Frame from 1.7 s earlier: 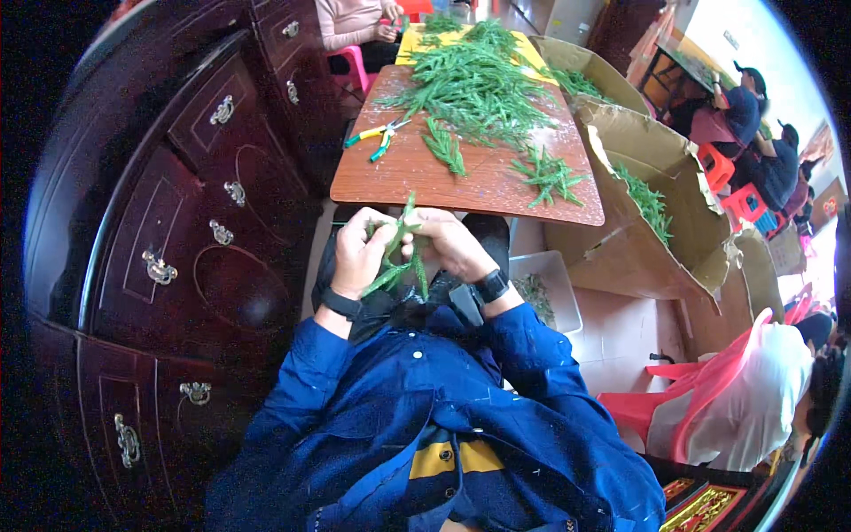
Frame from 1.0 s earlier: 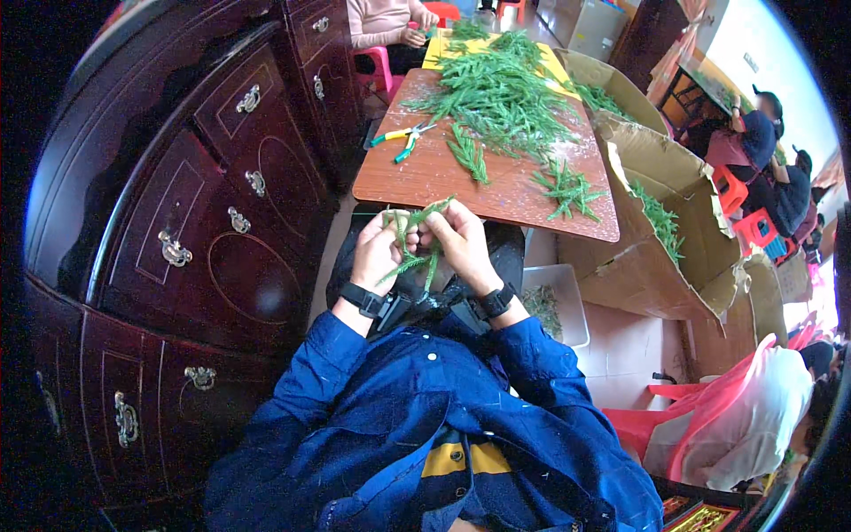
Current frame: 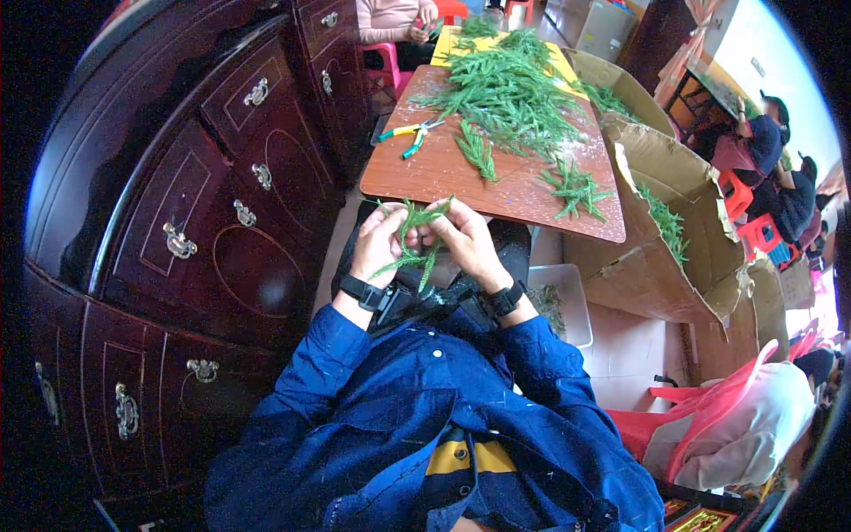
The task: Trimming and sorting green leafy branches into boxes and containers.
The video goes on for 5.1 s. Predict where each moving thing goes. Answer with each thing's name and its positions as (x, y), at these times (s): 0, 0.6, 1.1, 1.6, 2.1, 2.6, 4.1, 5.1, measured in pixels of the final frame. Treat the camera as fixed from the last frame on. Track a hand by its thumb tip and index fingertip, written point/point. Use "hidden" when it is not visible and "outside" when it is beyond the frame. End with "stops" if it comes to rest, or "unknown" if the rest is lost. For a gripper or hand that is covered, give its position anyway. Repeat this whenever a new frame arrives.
green leafy sprig with wire stem: (416, 237) (454, 250) (547, 199) (550, 198) (537, 183) (536, 174) (544, 185) (544, 185)
green leafy sprig with wire stem: (476, 152) (476, 152) (476, 152) (463, 143) (454, 168) (417, 154) (423, 197) (442, 200)
green leafy sprig with wire stem: hidden hidden hidden hidden (527, 140) (512, 137) (532, 143) (517, 164)
left hand: (400, 213)/(405, 211) (434, 213)/(437, 214) (503, 198)/(502, 190) (492, 189)/(491, 183) (398, 160)/(407, 158) (341, 153)/(350, 149) (348, 183)/(360, 182) (372, 196)/(378, 186)
right hand: (433, 216)/(428, 213) (476, 220)/(473, 233) (570, 182)/(563, 184) (574, 181)/(567, 181) (554, 170)/(561, 163) (552, 178)/(556, 162) (471, 173)/(466, 180) (466, 203)/(459, 191)

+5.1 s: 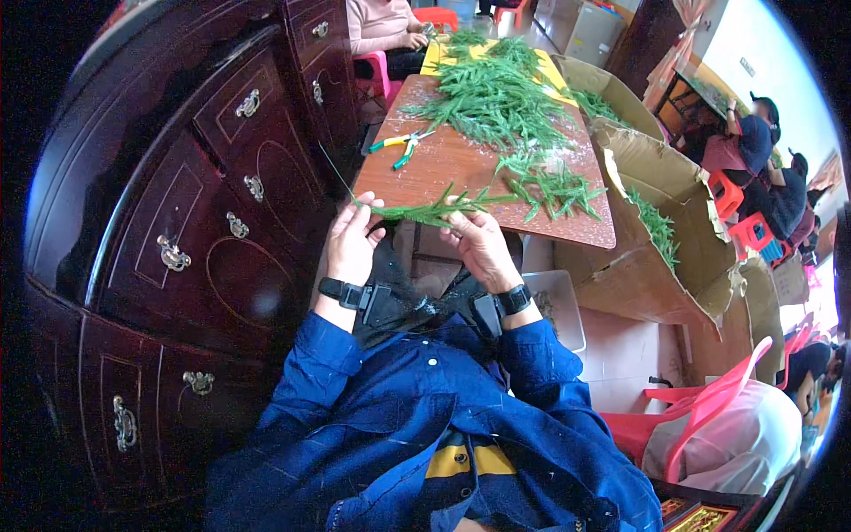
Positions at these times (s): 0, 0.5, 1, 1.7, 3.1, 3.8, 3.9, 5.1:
green leafy sprig with wire stem: (432, 211) (431, 238) (432, 253) (426, 261) (414, 258) (429, 260) (432, 264) (431, 287)
left hand: (363, 208)/(369, 197) (373, 207)/(383, 205) (403, 223)/(414, 230) (412, 229)/(423, 228) (411, 233)/(422, 227) (421, 236)/(430, 230) (424, 239)/(433, 235) (416, 259)/(433, 270)
right hand: (456, 214)/(449, 202) (459, 213)/(444, 214) (442, 222)/(424, 232) (438, 232)/(422, 236) (424, 242)/(421, 245) (436, 232)/(434, 242) (438, 233)/(436, 244) (432, 257)/(436, 267)

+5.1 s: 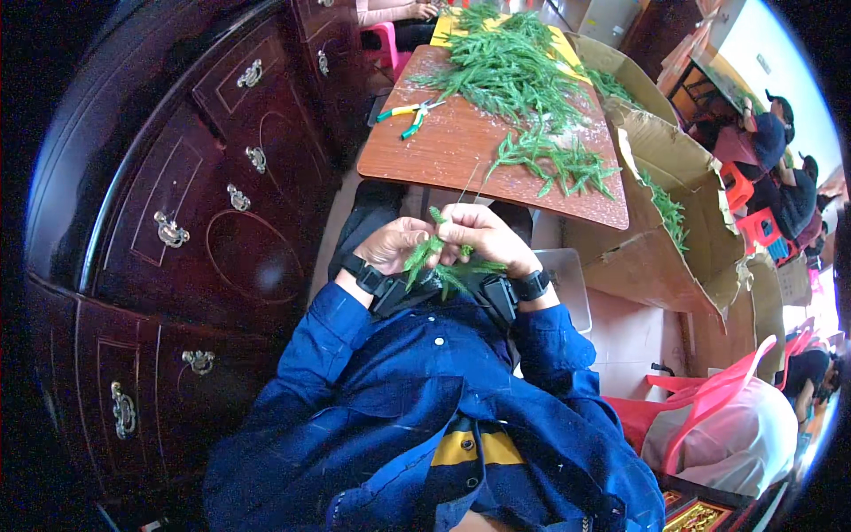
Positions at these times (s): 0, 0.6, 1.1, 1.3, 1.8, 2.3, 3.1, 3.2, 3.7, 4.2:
green leafy sprig with wire stem: (440, 261) (444, 249) (439, 244) (435, 242) (442, 240) (438, 232) (432, 254) (436, 252) (442, 261) (447, 254)
left hand: (424, 231)/(442, 243) (435, 220)/(427, 223) (437, 222)/(434, 231) (424, 211)/(433, 222) (426, 211)/(426, 211) (427, 213)/(442, 223) (430, 235)/(424, 232) (426, 228)/(427, 218) (431, 235)/(452, 248) (433, 238)/(426, 244)
right hand: (441, 229)/(446, 240) (441, 215)/(452, 220) (442, 215)/(451, 212) (440, 212)/(450, 210) (439, 211)/(438, 219) (453, 207)/(451, 214) (433, 225)/(444, 228) (433, 222)/(443, 226) (443, 228)/(447, 237) (440, 226)/(447, 230)

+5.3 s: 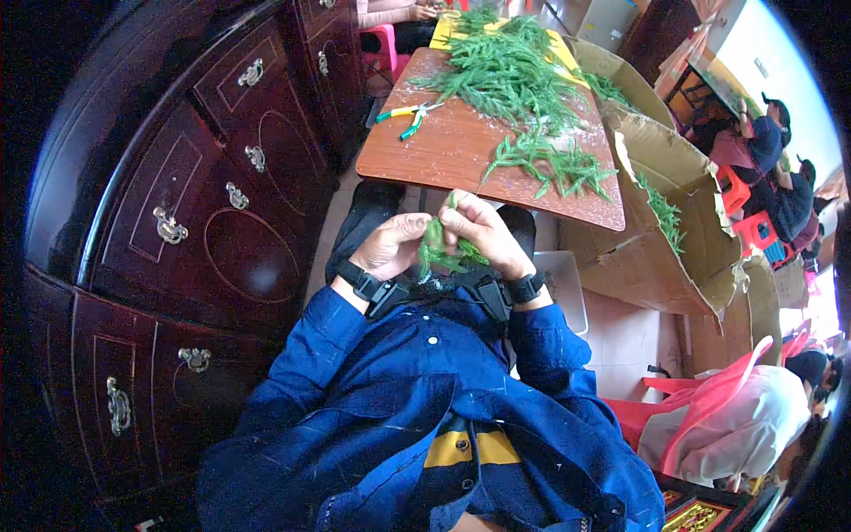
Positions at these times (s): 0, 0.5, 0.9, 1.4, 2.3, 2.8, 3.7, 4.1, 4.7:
green leafy sprig with wire stem: (443, 250) (458, 215) (476, 200) (481, 198) (484, 186) (470, 190) (461, 196) (467, 201) (463, 194)
yellow and green handled pliers: (414, 114) (414, 114) (417, 113) (415, 114) (429, 218) (431, 214) (440, 213) (447, 213) (437, 218)
left hand: (425, 224)/(443, 237) (413, 163)/(418, 170) (419, 133)/(401, 111) (411, 131)/(401, 123) (405, 253)/(426, 249) (413, 244)/(438, 239) (442, 243)/(445, 237) (443, 236)/(452, 231) (436, 249)/(444, 242)
right hand: (442, 216)/(444, 223) (469, 193)/(467, 201) (495, 181)/(490, 181) (498, 182)/(497, 181) (503, 189)/(497, 181) (494, 199)/(482, 190) (478, 191)/(472, 197) (483, 188)/(482, 192) (477, 197)/(476, 195)

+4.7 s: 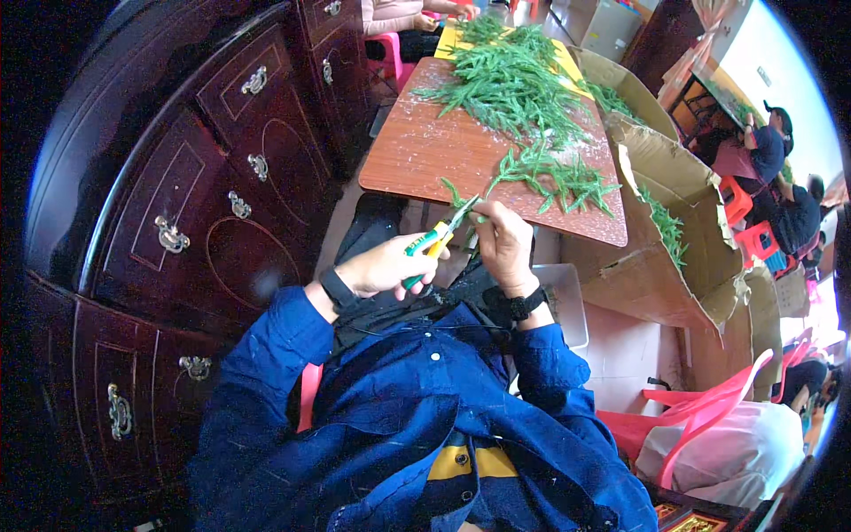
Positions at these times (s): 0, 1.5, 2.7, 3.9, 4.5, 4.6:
green leafy sprig with wire stem: (465, 210) (456, 216) (486, 216) (559, 182) (543, 185) (543, 183)
green leafy sprig with wire stem: (524, 165) (524, 165) (524, 165) (529, 166) (500, 156) (502, 163)
yellow and green handled pliers: (439, 235) (430, 235) (415, 209) (434, 148) stops
left hand: (438, 265)/(445, 258) (429, 259)/(441, 253) (412, 229)/(415, 224) (508, 189)/(499, 171) (444, 141)/(456, 137) (442, 142)/(454, 138)
right hand: (479, 213)/(479, 211) (463, 225)/(463, 220) (500, 204)/(495, 204) (580, 159)/(577, 156) (551, 162)/(568, 152) (552, 162)/(568, 152)

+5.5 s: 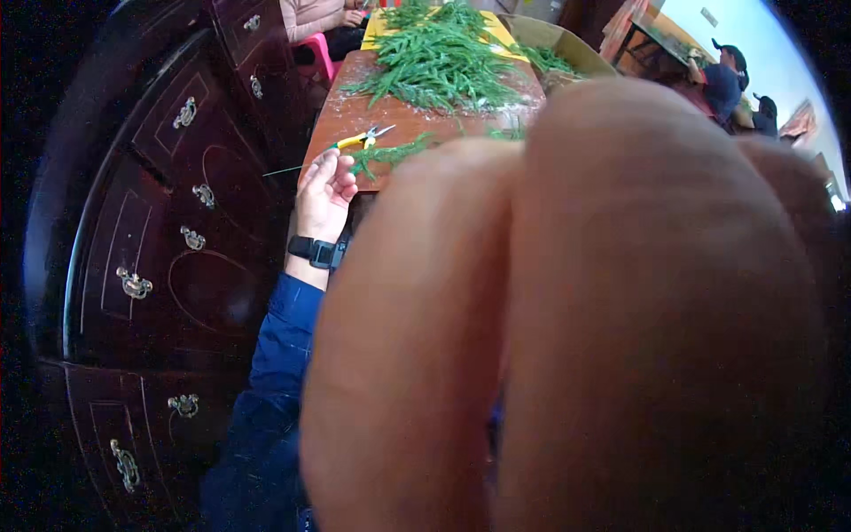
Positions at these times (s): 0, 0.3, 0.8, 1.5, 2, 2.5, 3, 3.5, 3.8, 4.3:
green leafy sprig with wire stem: (387, 154) (388, 158) (398, 166) (398, 164) (415, 172) (434, 177) (429, 184) (409, 223) (415, 225) (392, 225)
left hand: (330, 157)/(337, 153) (326, 160)/(333, 155) (333, 167)/(341, 161) (334, 164)/(343, 158) (346, 166)/(360, 163) (364, 187)/(377, 183) (359, 202)/(371, 196) (365, 186)/(376, 183) (398, 199)/(410, 195) (390, 198)/(396, 192)
right hand: (662, 184)/(589, 132) (680, 239)/(563, 217) (685, 297)/(542, 338) (507, 288)/(444, 305) (426, 197)/(412, 202) (462, 172)/(455, 180) (463, 171)/(451, 173) (437, 186)/(423, 202) (437, 196)/(424, 213) (409, 210)/(409, 202)

